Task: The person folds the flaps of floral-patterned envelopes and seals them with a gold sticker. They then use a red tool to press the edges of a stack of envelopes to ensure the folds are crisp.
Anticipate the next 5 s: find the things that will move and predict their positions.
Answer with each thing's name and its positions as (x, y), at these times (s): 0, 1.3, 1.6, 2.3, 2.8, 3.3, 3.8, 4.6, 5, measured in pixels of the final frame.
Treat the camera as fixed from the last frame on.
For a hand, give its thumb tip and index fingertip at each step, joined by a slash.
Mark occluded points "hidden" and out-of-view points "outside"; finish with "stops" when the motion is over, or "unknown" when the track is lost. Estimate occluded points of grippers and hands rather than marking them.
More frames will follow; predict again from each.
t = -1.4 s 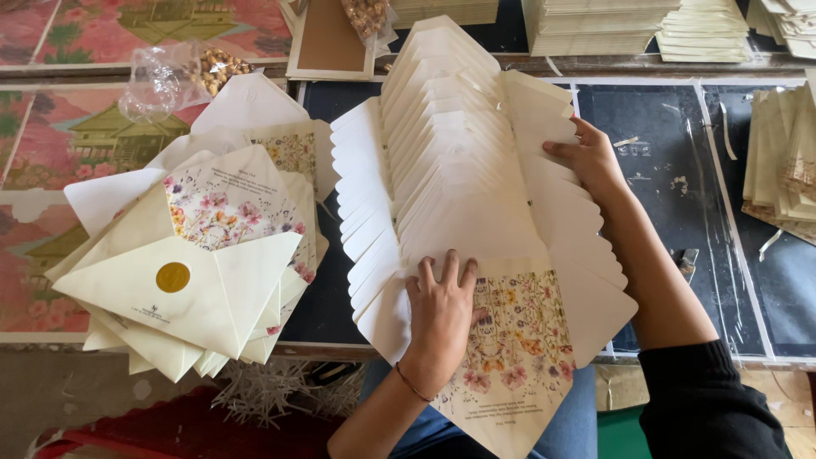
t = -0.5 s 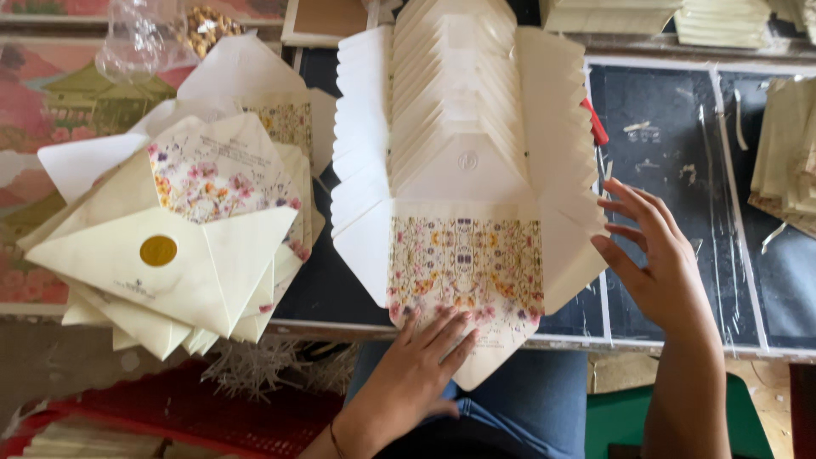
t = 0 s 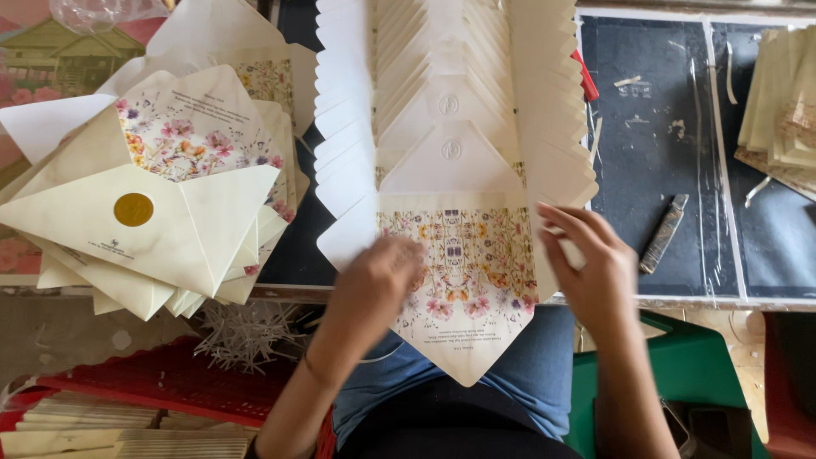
floral envelope with gold seal: (455, 252) (455, 265) (452, 262) (448, 261) (449, 262) (454, 260) (453, 259) (453, 264) (161, 152)
floral envelope with gold seal: hidden hidden hidden hidden hidden hidden (452, 179) (452, 179) (452, 210)
left hand: (424, 268)/(422, 253) (343, 281)/(302, 241) (392, 262)/(384, 224) (394, 306)/(405, 232) (404, 266)/(407, 228) (401, 248)/(381, 215) (399, 243)/(421, 194) (421, 262)/(410, 185) (124, 258)/(82, 234)
right hand: (547, 227)/(546, 205) (616, 275)/(594, 253) (516, 253)/(514, 218) (512, 306)/(498, 229) (507, 284)/(501, 232) (506, 257)/(510, 171) (498, 248)/(481, 228) (466, 383)/(435, 346) (478, 328)/(478, 262)

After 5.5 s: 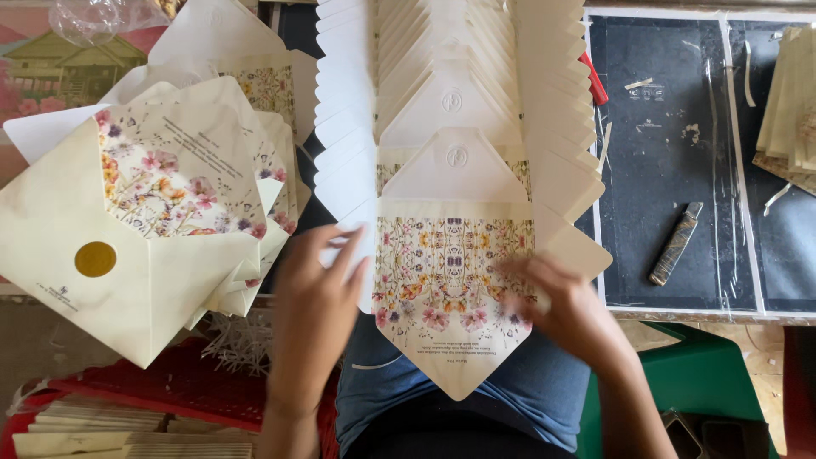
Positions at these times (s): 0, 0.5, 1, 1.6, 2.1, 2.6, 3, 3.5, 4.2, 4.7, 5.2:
floral envelope with gold seal: (455, 264) (454, 261) (452, 262) (461, 260) (456, 257) (456, 257) (455, 257) (455, 258) (454, 261) (454, 237) (126, 227)
floral envelope with gold seal: hidden hidden hidden hidden hidden hidden hidden (431, 179) (431, 179) (431, 179) (450, 218)
left hand: (358, 257)/(351, 233) (384, 221)/(376, 198) (348, 256)/(325, 226) (407, 265)/(395, 231) (400, 289)/(396, 228) (402, 290)/(400, 226) (402, 246)/(377, 209) (399, 239)/(384, 200) (410, 240)/(423, 201) (388, 260)/(378, 231) unknown
right hand: (503, 308)/(499, 266) (524, 220)/(533, 199) (632, 267)/(607, 228) (507, 260)/(506, 223) (507, 285)/(497, 229) (514, 304)/(497, 227) (516, 231)/(512, 206) (509, 230)/(493, 219) (473, 264)/(460, 222) (549, 337)/(520, 300) (464, 323)/(455, 292)

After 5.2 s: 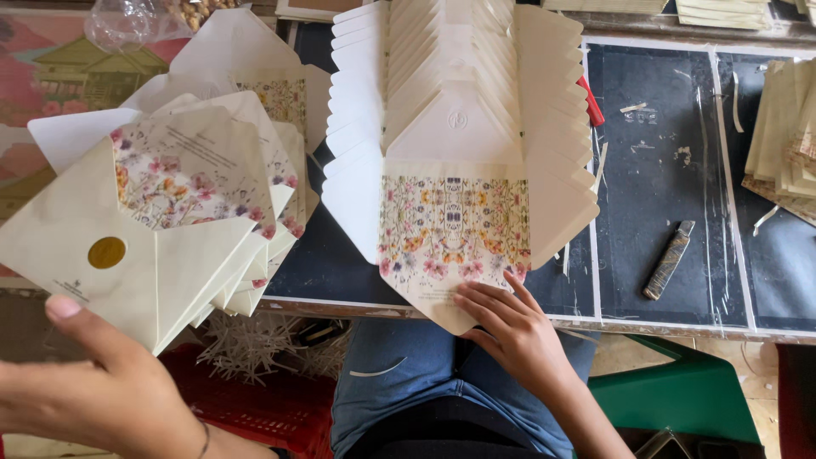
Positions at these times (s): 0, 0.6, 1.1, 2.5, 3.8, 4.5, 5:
floral envelope with gold seal: (454, 222) (552, 162) hidden hidden hidden hidden hidden
floral envelope with gold seal: hidden (456, 229) (455, 227) (455, 262) (452, 260) (454, 260) (455, 253)
right hand: (464, 328)/(456, 296) (685, 228)/(675, 225) unknown

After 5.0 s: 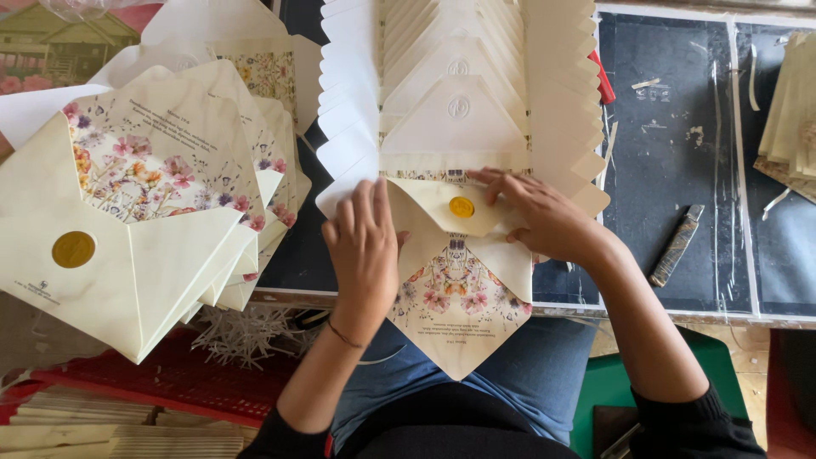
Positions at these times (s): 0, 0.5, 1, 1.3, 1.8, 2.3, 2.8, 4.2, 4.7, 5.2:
floral envelope with gold seal: (456, 242) (455, 252) (455, 252) (459, 231) (137, 219) stops
floral envelope with gold seal: hidden (460, 180) (460, 180) (459, 199) (457, 229) (458, 240) (456, 247) stops
left hand: (403, 233)/(386, 184) (397, 241)/(428, 199) (435, 242)/(426, 191) (391, 225)/(384, 214) (3, 311)/outside (380, 201)/(375, 176) (381, 201)/(377, 188) (396, 263)/(395, 222) (392, 294)/(401, 219) (405, 246)/(381, 202)
right hand: (504, 240)/(492, 206) (508, 245)/(478, 221) (457, 383)/(425, 336) (594, 293)/(580, 264) (466, 348)/(448, 324) (528, 205)/(538, 175) (528, 205)/(533, 189) (504, 266)/(502, 227) (512, 305)/(499, 229) (514, 243)/(521, 196)

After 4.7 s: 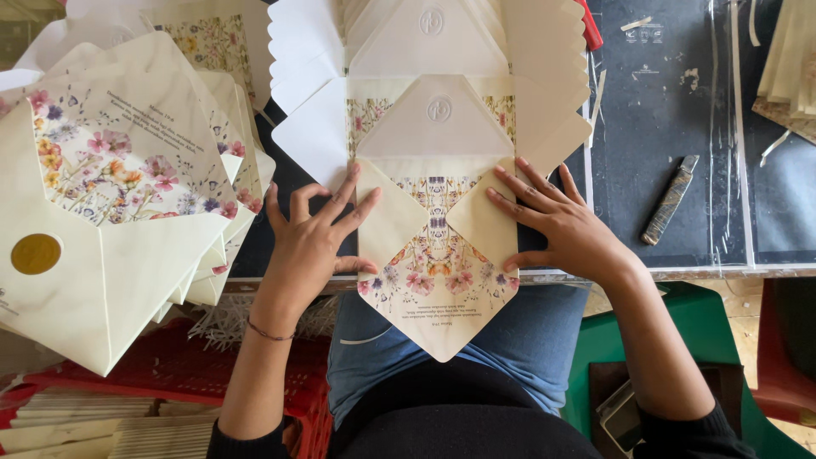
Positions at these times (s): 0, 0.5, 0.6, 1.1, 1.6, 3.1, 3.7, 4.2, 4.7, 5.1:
floral envelope with gold seal: (437, 227) (439, 223) (439, 223) (439, 222) (438, 226) (89, 212) stops
floral envelope with gold seal: hidden hidden hidden (433, 133) (433, 133) (441, 241) (441, 245) (439, 249) (437, 240) (436, 240)
left hand: (376, 273)/(378, 194) (386, 222)/(356, 178) (387, 223)/(354, 179) (374, 207)/(365, 148) (392, 214)/(415, 172) (360, 213)/(344, 181) (358, 210)/(352, 190) (338, 234)/(330, 206) (377, 261)/(366, 222) (384, 257)/(377, 217)
right hand: (501, 275)/(484, 197) (501, 210)/(505, 159) (501, 213)/(506, 123) (495, 215)/(475, 187) (468, 229)/(440, 190) (507, 216)/(510, 191) (518, 193)/(520, 174) (574, 225)/(546, 199) (515, 247)/(515, 206) (505, 247)/(492, 205)

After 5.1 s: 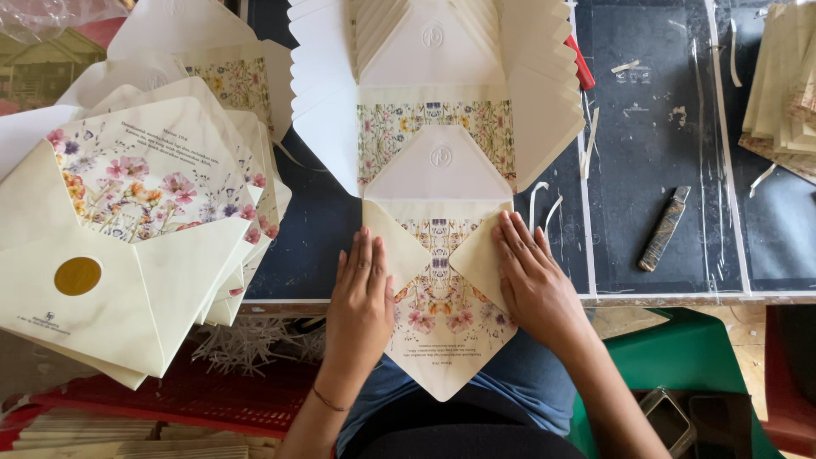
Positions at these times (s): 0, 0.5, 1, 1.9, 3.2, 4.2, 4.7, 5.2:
floral envelope with gold seal: (440, 264) (438, 261) (440, 259) (436, 259) (52, 173) (155, 159) stops
floral envelope with gold seal: (435, 119) (435, 119) (435, 119) (435, 119) (428, 152) (446, 271) stops
left hand: (390, 280)/(383, 241) (380, 299)/(391, 235) (390, 268)/(394, 231) (381, 245)/(408, 200) (2, 326)/outside (374, 247)/(365, 216) (366, 228)/(361, 211) (345, 269)/(342, 234)
right hand: (506, 271)/(493, 231) (501, 317)/(487, 232) (490, 270)/(489, 234) (479, 249)/(460, 235) (480, 230)/(447, 203) (497, 309)/(480, 283) (509, 216)/(519, 192) (582, 248)/(559, 219)

